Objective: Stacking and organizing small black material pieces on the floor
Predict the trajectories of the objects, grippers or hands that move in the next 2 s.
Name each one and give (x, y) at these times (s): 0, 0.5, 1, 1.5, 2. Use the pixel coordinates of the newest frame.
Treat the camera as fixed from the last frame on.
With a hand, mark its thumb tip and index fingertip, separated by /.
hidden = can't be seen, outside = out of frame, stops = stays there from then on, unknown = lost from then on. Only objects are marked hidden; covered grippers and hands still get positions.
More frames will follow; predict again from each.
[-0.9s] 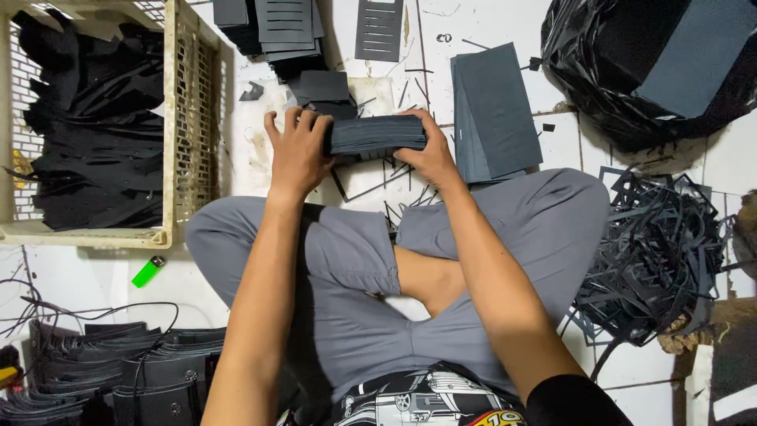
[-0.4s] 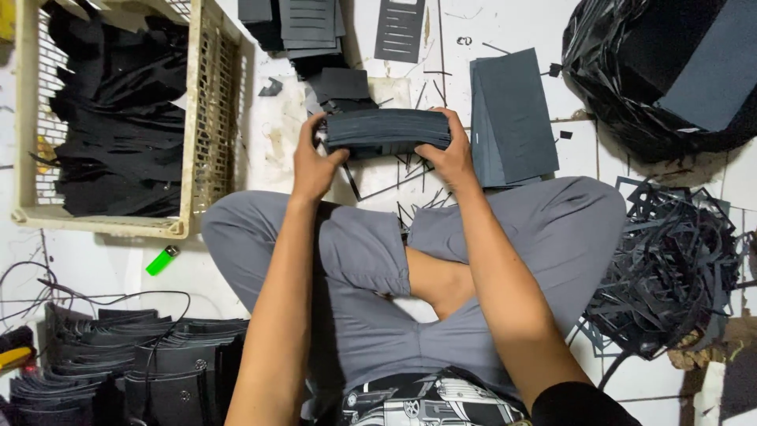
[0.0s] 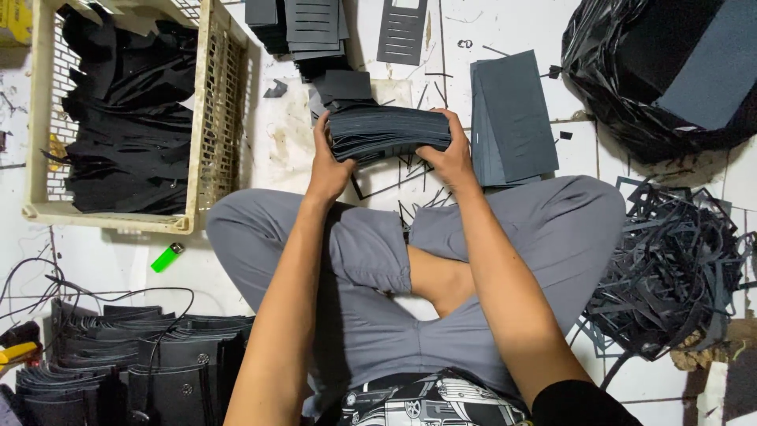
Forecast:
stack of black slotted wallet panels: (389, 134) (400, 131) (399, 135) (382, 147) (393, 158)
left hand: (352, 161)/(327, 107) (370, 171)/(358, 100) (356, 162)/(359, 118) (351, 139)/(327, 107) (344, 153)/(346, 112)
right hand: (415, 152)/(430, 114) (420, 151)/(431, 114) (423, 154)/(432, 116) (416, 148)/(427, 133) (428, 157)/(431, 145)

